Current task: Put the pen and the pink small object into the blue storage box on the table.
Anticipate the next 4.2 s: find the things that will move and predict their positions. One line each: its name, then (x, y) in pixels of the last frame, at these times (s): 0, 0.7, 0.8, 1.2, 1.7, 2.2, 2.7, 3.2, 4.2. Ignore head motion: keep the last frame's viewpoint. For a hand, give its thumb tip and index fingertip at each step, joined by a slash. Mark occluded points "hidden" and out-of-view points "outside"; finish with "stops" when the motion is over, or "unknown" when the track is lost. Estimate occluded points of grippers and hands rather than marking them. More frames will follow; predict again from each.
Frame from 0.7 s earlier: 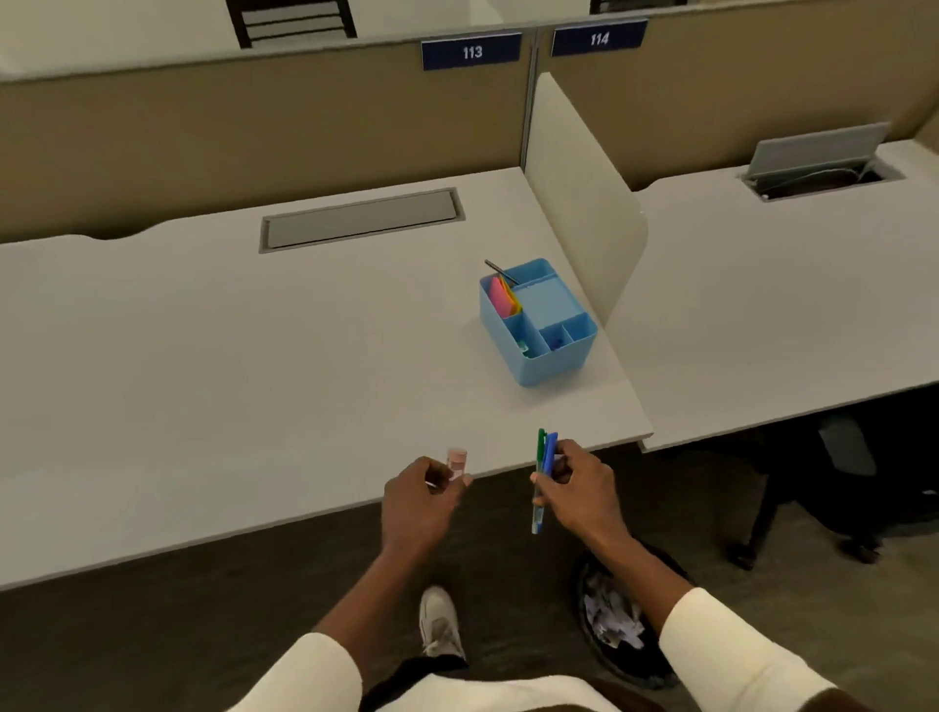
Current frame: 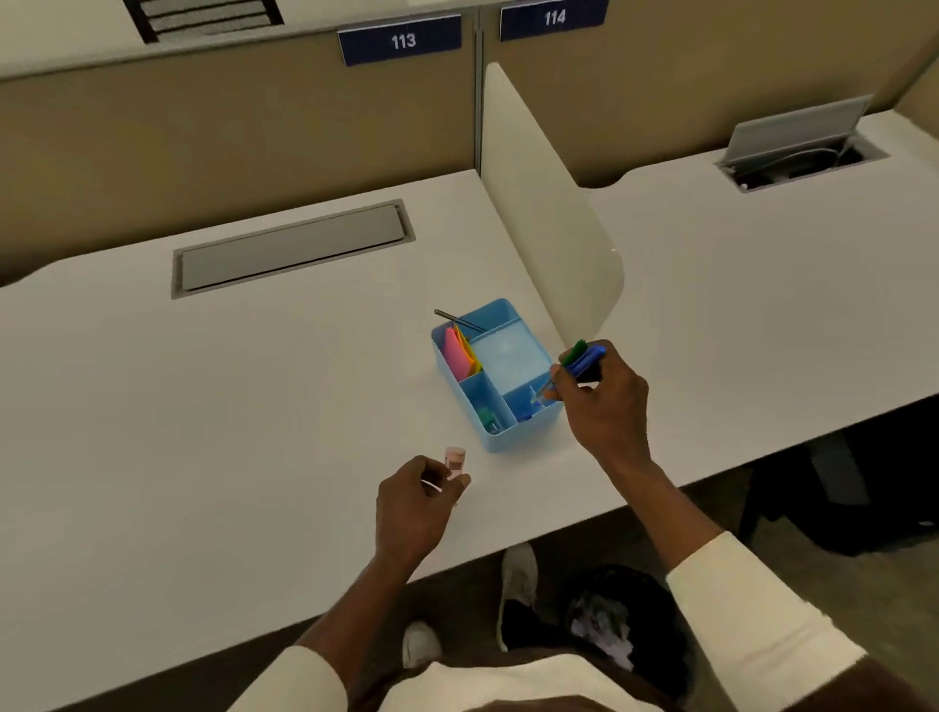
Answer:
bunch of blue and green pens: (569, 371) (529, 381) (521, 384) (538, 387) (538, 387) (538, 387) (538, 387) (538, 387) (530, 397)
small pink-capped object: (455, 462) (453, 373) (464, 360) (537, 336) (557, 365) (566, 372) (544, 390) stops
left hand: (467, 473)/(450, 473) (466, 381)/(447, 374) (477, 370)/(456, 354) (550, 345)/(527, 326) (564, 369)/(551, 355) (563, 367)/(549, 362) (528, 359)/(517, 365) (496, 406)/(477, 396) (516, 430)/(510, 403)
right hand: (558, 366)/(574, 361) (520, 397)/(523, 385) (531, 388)/(528, 382) (592, 385)/(591, 374) (576, 400)/(579, 382) (574, 398)/(577, 382) (573, 397)/(575, 381) (545, 420)/(546, 385) (524, 437)/(530, 407)

